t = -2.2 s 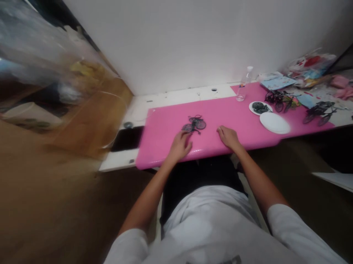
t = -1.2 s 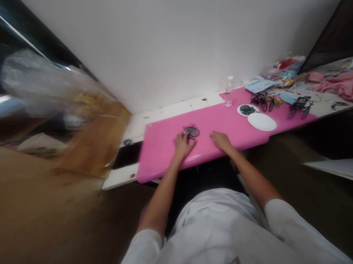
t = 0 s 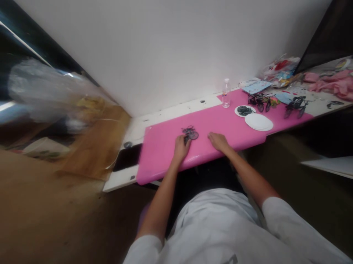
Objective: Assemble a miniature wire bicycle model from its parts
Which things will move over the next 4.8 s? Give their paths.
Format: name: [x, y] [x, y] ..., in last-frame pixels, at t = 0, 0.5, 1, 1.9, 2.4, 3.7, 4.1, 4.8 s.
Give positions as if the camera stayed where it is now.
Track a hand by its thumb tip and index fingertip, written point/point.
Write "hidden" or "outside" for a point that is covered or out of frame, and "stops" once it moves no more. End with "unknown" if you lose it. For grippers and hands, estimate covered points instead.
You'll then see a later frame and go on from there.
miniature spoked wheel: [194, 135] [194, 135] [194, 135] [194, 135] [194, 135] [193, 129] [187, 132] [175, 137]
left hand: [190, 140]/[188, 136] [189, 140]/[189, 136] [188, 140]/[188, 135] [186, 141]/[186, 135] [187, 137]/[186, 132] [195, 130]/[192, 128] unknown

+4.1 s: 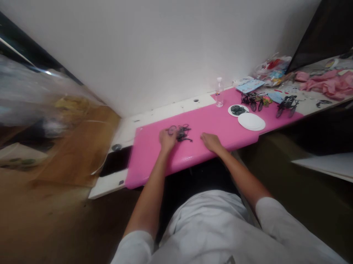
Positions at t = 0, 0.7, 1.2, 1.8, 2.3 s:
miniature spoked wheel: [179, 133] [167, 138] stops
miniature spoked wheel: hidden hidden hidden [185, 134] [169, 132]

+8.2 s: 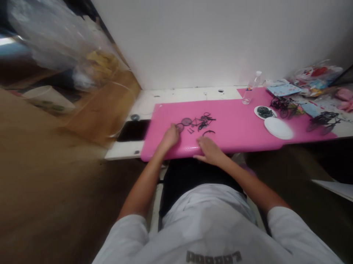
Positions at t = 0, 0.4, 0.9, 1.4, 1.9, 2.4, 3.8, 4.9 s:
miniature spoked wheel: [179, 128] [179, 128] [180, 127] [179, 127] [179, 128] [179, 127] [178, 126] [178, 119]
left hand: [179, 128]/[178, 128] [179, 129]/[178, 128] [178, 128]/[178, 128] [177, 128]/[177, 127] [177, 128]/[178, 127] [177, 128]/[177, 127] [177, 127]/[177, 126] [176, 119]/[176, 118]
right hand: [196, 154]/[195, 143] [193, 156]/[190, 151] [190, 150]/[188, 142] [224, 122]/[230, 117] [229, 119]/[239, 113] [229, 115]/[233, 111] [228, 99]/[230, 94] [223, 92]/[226, 91]

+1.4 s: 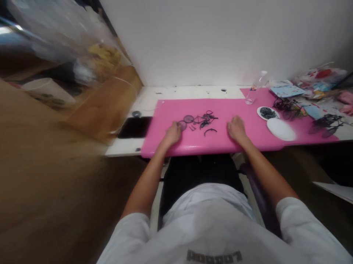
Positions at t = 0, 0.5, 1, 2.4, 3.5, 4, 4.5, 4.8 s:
miniature spoked wheel: [181, 125] [182, 126] [182, 125] [181, 124] [180, 117] [178, 116] [178, 125] [176, 126]
small screwdriver: hidden hidden hidden [231, 97] [229, 92] [225, 101] [212, 131] [211, 135]
left hand: [180, 126]/[179, 125] [180, 126]/[180, 125] [179, 126]/[179, 125] [179, 125]/[179, 124] [178, 116]/[178, 116] [177, 116]/[176, 117] [177, 125]/[177, 125] [176, 126]/[175, 127]
right hand: [227, 122]/[233, 116] [232, 119]/[241, 113] [232, 114]/[236, 111] [231, 98]/[233, 93] [226, 91]/[230, 90] [221, 105]/[224, 103] [208, 147]/[208, 133] [207, 150]/[209, 140]

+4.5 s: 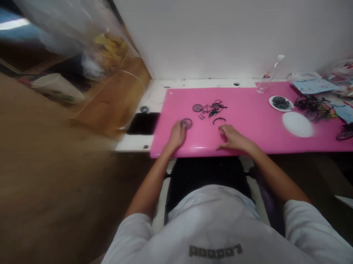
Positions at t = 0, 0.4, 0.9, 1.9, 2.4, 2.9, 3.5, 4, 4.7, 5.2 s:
miniature spoked wheel: [186, 124] [184, 125] [185, 125] [188, 125] [195, 122] [195, 123] [193, 121] [192, 121] stops
miniature wire bicycle frame: [208, 109] [208, 109] [208, 109] [208, 109] [208, 109] [208, 109] [208, 109] [207, 110] [223, 114] [223, 119]
small screwdriver: [222, 132] [221, 136] hidden hidden [238, 117] [250, 123] stops
left hand: [185, 124]/[185, 123] [184, 125]/[183, 125] [184, 125]/[183, 126] [186, 126]/[186, 126] [193, 121]/[192, 122] [193, 122]/[193, 122] [191, 122]/[191, 121] [190, 121]/[190, 122] [191, 122]/[191, 124] [189, 123]/[189, 121]
right hand: [217, 149]/[217, 134] [215, 152]/[218, 142] [261, 119]/[266, 114] [255, 118]/[254, 120] [236, 119]/[235, 116] [211, 121]/[210, 110] [212, 118]/[210, 116] [206, 114]/[204, 114] [222, 113]/[224, 111] [228, 115]/[226, 114]

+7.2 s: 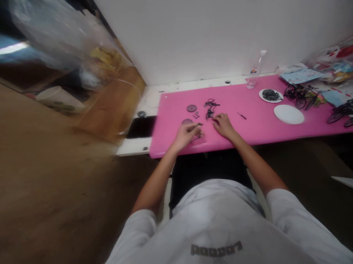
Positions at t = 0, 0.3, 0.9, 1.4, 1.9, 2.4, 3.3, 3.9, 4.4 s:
miniature wire bicycle frame: [196, 132] [195, 129] [188, 126] [187, 126] [187, 126] [187, 126] [189, 127] [199, 126] [201, 130]
curved black mudguard: [216, 117] [219, 113] [222, 110] [221, 108] [219, 107] hidden hidden [218, 111] [218, 111]
miniature black bicycle fork: [215, 105] [215, 105] [215, 105] [215, 105] [215, 105] [209, 105] [215, 109] [208, 121] [207, 124]
left hand: [202, 126]/[203, 126] [202, 128]/[201, 128] [189, 128]/[190, 125] [188, 128]/[190, 125] [187, 127]/[189, 124] [188, 128]/[189, 125] [193, 127]/[193, 124] [197, 129]/[201, 126] [200, 130]/[202, 129]
right hand: [213, 122]/[211, 120] [219, 118]/[218, 115] [220, 118]/[221, 115] [220, 118]/[221, 114] [215, 112]/[214, 109] [207, 107]/[207, 106] [214, 110]/[216, 108] [207, 118]/[210, 117] [206, 121]/[210, 118]

